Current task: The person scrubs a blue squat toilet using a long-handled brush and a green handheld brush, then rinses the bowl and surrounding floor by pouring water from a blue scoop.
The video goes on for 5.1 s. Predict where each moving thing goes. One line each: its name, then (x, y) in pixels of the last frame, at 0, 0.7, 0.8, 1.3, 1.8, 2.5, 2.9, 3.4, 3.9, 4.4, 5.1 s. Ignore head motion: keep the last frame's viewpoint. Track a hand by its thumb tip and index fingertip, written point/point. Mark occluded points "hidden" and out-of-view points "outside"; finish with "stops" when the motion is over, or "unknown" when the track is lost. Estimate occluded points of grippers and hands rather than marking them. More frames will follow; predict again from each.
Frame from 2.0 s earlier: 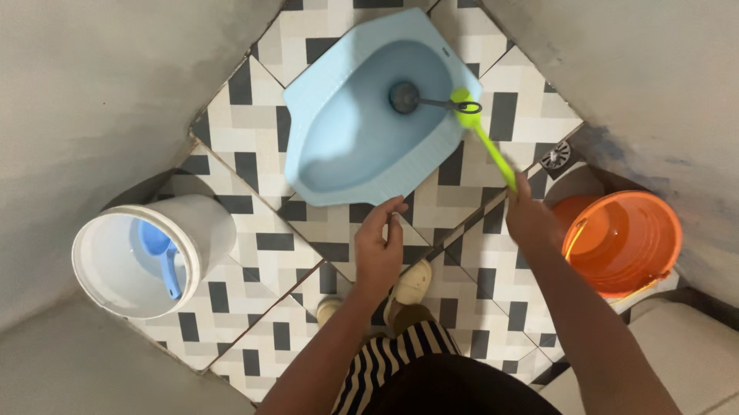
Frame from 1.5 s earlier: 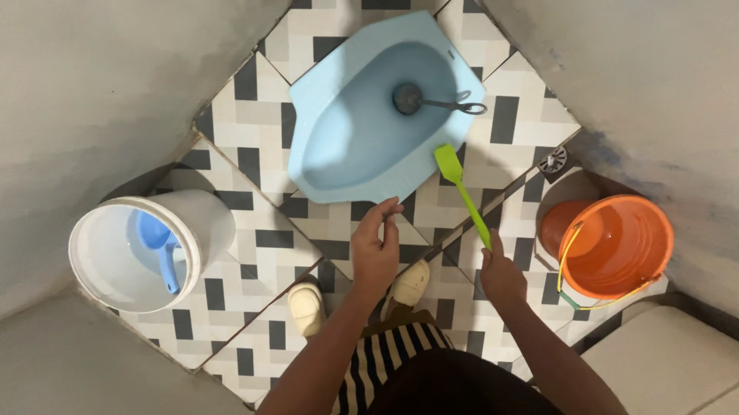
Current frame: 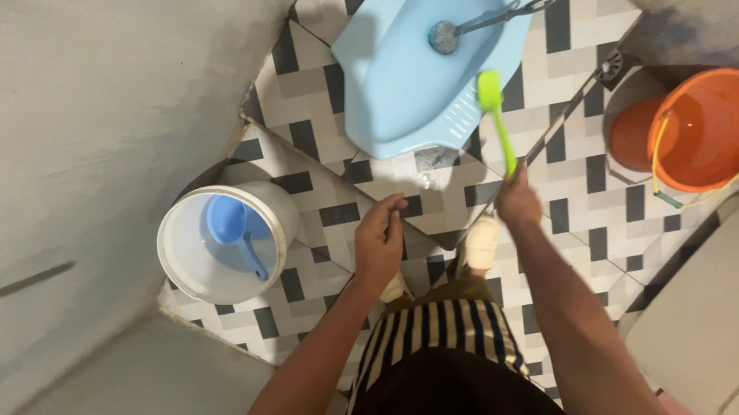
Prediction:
green handheld brush: (500, 124) (480, 172) (480, 178) (479, 163) (446, 148) (479, 185) (406, 184) (431, 217) (474, 247) (464, 223) (478, 240)
left hand: (396, 212)/(401, 195) (392, 226)/(396, 206) (395, 227)/(398, 208) (405, 231)/(405, 212) (413, 232)/(410, 214) (391, 258)/(389, 241) (375, 282)/(375, 264) (378, 288)/(379, 269) (392, 292)/(396, 276) (403, 290)/(409, 273) (438, 254)/(443, 237)
right hand: (505, 177)/(522, 165) (499, 228)/(513, 210) (503, 231)/(515, 213) (509, 212)/(516, 192) (489, 192)/(494, 171) (501, 234)/(512, 218) (431, 231)/(440, 218) (462, 265)/(471, 245) (505, 296)/(512, 277) (477, 277)/(487, 252) (526, 284)/(521, 257)

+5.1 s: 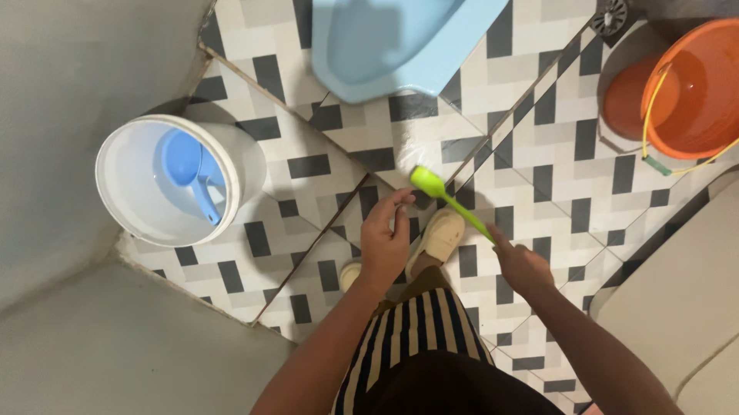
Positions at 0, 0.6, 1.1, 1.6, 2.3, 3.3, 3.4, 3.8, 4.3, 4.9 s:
green handheld brush: (454, 204) (484, 210) (497, 125) (514, 64) (502, 100) (409, 125) (408, 122) (387, 155) (278, 110) (279, 123)
blue water scoop: (187, 169) (187, 169) (187, 169) (187, 169) (187, 169) (187, 169) (187, 169) (187, 169) (187, 169) (222, 172)
left hand: (401, 208)/(406, 189) (444, 175)/(452, 153) (453, 163)/(460, 138) (447, 138)/(457, 113) (445, 125)/(455, 103) (433, 157)/(435, 135) (422, 167)/(421, 145) (339, 183)/(337, 164) (250, 192)/(238, 180) (268, 198)/(271, 203)
right hand: (499, 249)/(496, 221) (528, 254)/(524, 229) (504, 186)/(515, 157) (509, 138)/(523, 111) (503, 173)/(520, 136) (463, 184)/(450, 154) (465, 174)/(450, 144) (441, 204)/(428, 175) (317, 157)/(312, 124) (313, 167)/(311, 137)

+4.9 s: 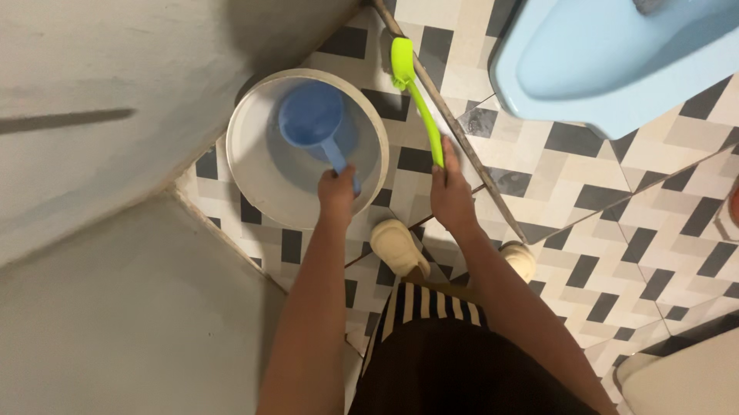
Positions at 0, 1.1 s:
green handheld brush: (420, 104) (484, 137)
blue water scoop: (316, 123) (420, 175)
left hand: (349, 168)/(345, 172) (395, 243)/(389, 236)
right hand: (436, 168)/(447, 134) (491, 206)/(506, 174)

